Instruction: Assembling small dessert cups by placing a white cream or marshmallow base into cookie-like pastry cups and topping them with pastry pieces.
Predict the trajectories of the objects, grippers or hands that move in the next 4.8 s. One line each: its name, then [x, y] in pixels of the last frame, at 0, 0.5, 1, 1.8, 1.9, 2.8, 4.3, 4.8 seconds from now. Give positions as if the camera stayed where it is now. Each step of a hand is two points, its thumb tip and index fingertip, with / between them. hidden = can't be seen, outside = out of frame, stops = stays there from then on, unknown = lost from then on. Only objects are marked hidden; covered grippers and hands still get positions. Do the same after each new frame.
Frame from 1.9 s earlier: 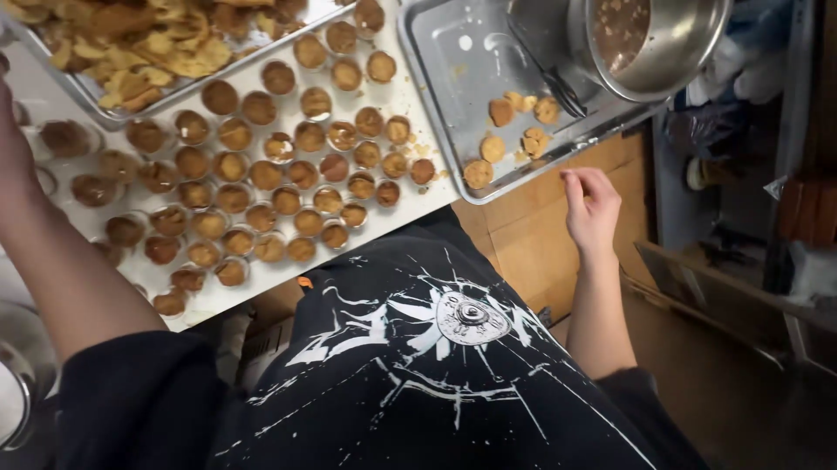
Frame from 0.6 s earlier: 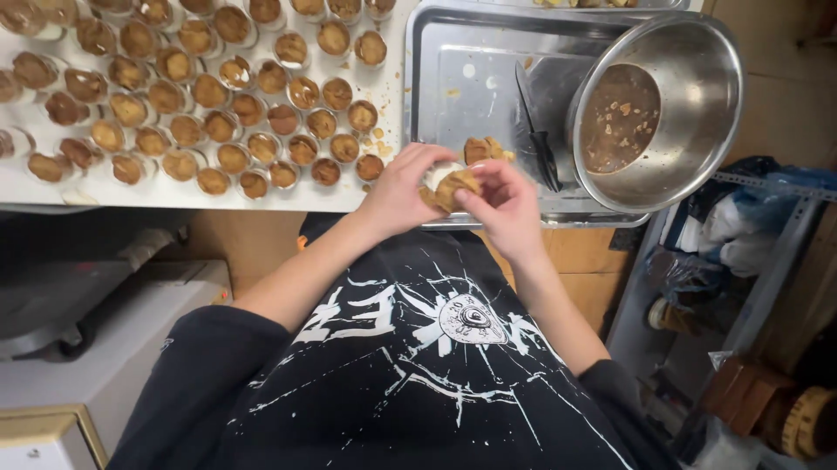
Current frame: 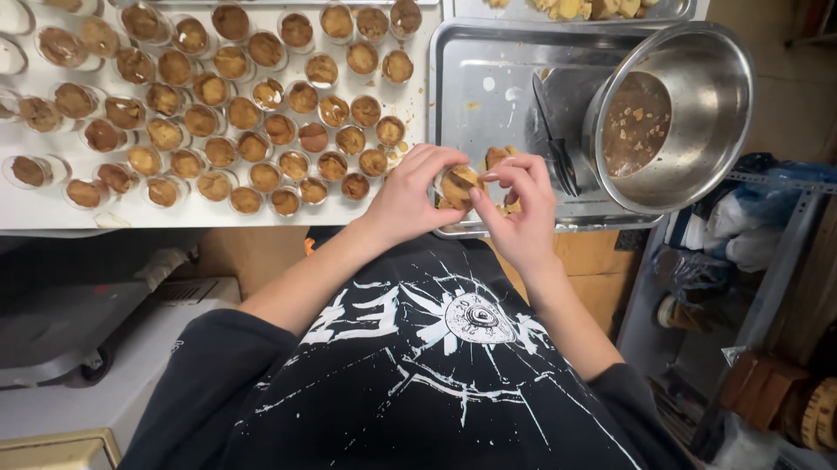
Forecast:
small clear cup of white cream: [456, 185] [452, 184] [460, 186] [468, 190] [469, 189] [400, 105] [395, 96] [395, 96]
round golden pastry piece: [459, 184] [454, 182] [461, 183] [469, 188] [470, 188] [400, 104] [395, 94] [395, 94]
left hand: [463, 205]/[462, 160] [460, 207]/[461, 161] [469, 205]/[471, 159] [474, 211]/[479, 165] [476, 210]/[479, 165] [412, 122]/[400, 84] [36, 122]/[40, 125] [448, 191]/[438, 149]
right hand: [476, 189]/[488, 173] [476, 184]/[483, 173] [479, 199]/[478, 170] [492, 199]/[498, 189] [490, 208]/[481, 200] [524, 205]/[517, 190] [515, 198]/[520, 190] [478, 196]/[485, 184]

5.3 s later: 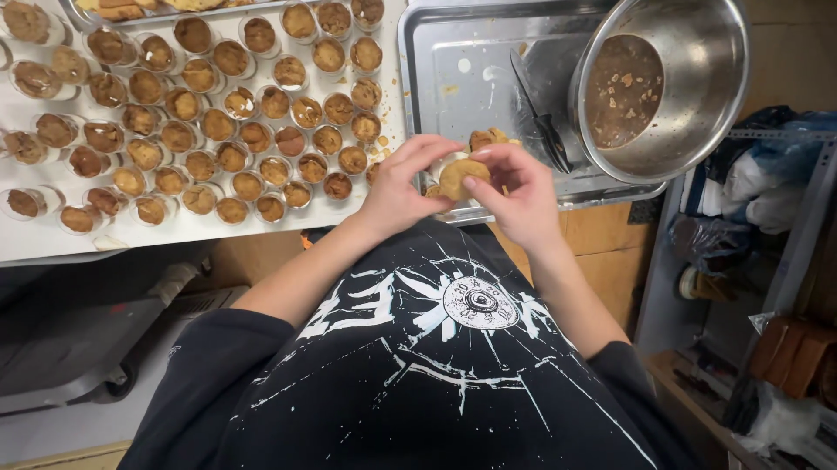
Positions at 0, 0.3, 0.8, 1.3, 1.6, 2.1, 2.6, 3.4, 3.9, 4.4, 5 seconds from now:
small clear cup of white cream: [447, 170] [445, 176] [449, 176] [450, 170] [454, 169] [455, 169] [441, 178] [366, 187] stops
round golden pastry piece: [463, 179] [458, 174] [453, 175] [458, 169] [457, 168] [457, 167] [444, 176] [366, 187] stops
small clear cup of white cream: hidden hidden hidden hidden hidden hidden hidden hidden hidden [40, 84] [407, 178]
left hand: [449, 201]/[457, 148] [456, 202]/[458, 152] [454, 201]/[459, 151] [457, 196]/[461, 146] [457, 195]/[462, 142] [454, 194]/[461, 141] [443, 202]/[443, 151] [338, 202]/[323, 164] [25, 74]/outside [78, 115]/[26, 116] [411, 199]/[393, 168]
right hand: [469, 183]/[478, 160] [463, 178]/[472, 154] [462, 170]/[461, 157] [470, 172]/[478, 162] [461, 200]/[457, 170] [465, 204]/[452, 171] [458, 211]/[449, 186] [452, 194]/[441, 183] [527, 158]/[518, 153] [465, 187]/[468, 170] [441, 195]/[444, 178]

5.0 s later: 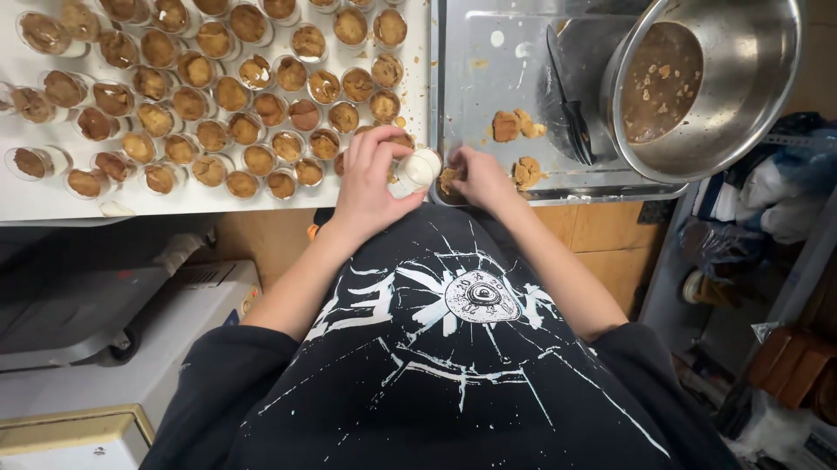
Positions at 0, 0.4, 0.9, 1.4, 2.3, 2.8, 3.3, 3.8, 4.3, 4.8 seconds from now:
small clear cup of white cream: [420, 167] [422, 164] [434, 163] [456, 167] [457, 162] [453, 163] [455, 165] [455, 166] [457, 169] [461, 173]
round brown pastry piece: [450, 181] [452, 186] [489, 164] [469, 165] [465, 162] [457, 158] [456, 161] [459, 162] [459, 168] [464, 172]
left hand: [422, 189]/[406, 155] [423, 186]/[410, 152] [439, 180]/[430, 142] [458, 191]/[453, 150] [458, 184]/[452, 141] [453, 186]/[449, 144] [455, 194]/[449, 148] [458, 191]/[454, 147] [458, 195]/[459, 152] [460, 196]/[463, 153]
right hand: [451, 185]/[456, 167] [452, 196]/[446, 180] [488, 168]/[490, 151] [469, 170]/[475, 151] [467, 172]/[472, 152] [457, 165]/[468, 149] [473, 159]/[478, 150] [474, 162]/[482, 141] [469, 167]/[475, 157] [476, 177]/[469, 161]

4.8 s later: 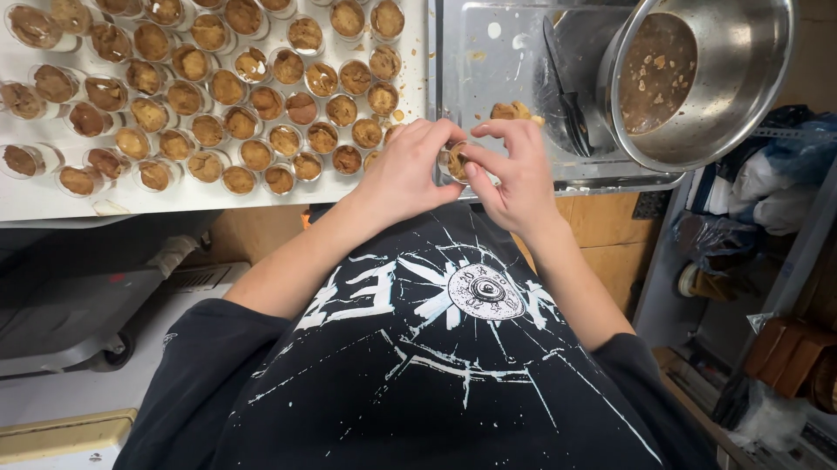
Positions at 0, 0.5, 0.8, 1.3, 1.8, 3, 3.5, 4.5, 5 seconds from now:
small clear cup of white cream: [458, 162] [466, 158] [468, 160] [468, 162] [465, 161] [454, 142] [397, 134] [409, 91] [409, 91]
round brown pastry piece: [460, 161] [468, 156] [471, 158] [471, 161] [468, 160] [450, 128] [401, 131] [409, 91] [409, 91]
left hand: [457, 186]/[459, 142] [462, 183]/[463, 137] [463, 186]/[466, 141] [464, 190]/[466, 144] [462, 185]/[468, 140] [446, 166]/[459, 112] [406, 154]/[394, 106] [366, 76]/[343, 37] unknown
right hand: [473, 166]/[465, 149] [482, 187]/[479, 169] [482, 187]/[479, 169] [463, 196]/[462, 164] [470, 206]/[473, 173] [540, 192]/[513, 175] [531, 186]/[508, 175] [546, 174]/[525, 169] [537, 146]/[517, 143]

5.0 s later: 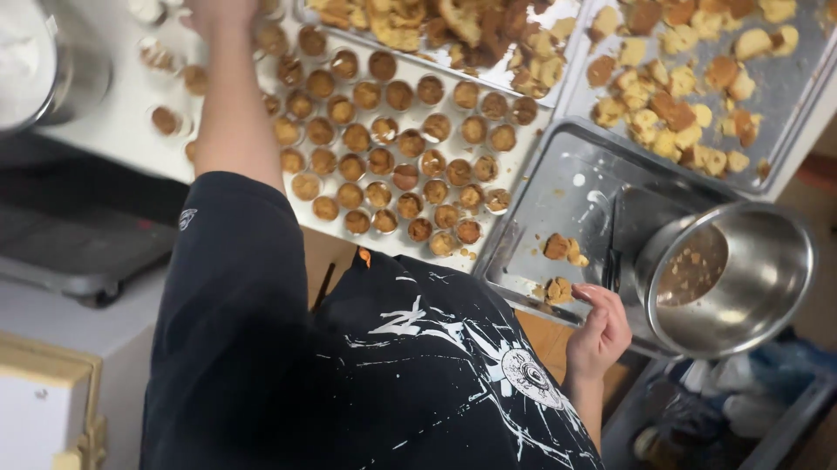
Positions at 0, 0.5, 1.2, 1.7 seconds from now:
small clear cup of white cream: hidden hidden [514, 289] [531, 293]
dark-crusted pastry piece: [557, 247] [557, 247] [542, 265] [532, 281]
right hand: [601, 303]/[582, 290] [578, 282]/[581, 281] [543, 271]/[547, 258] [532, 288]/[533, 275]

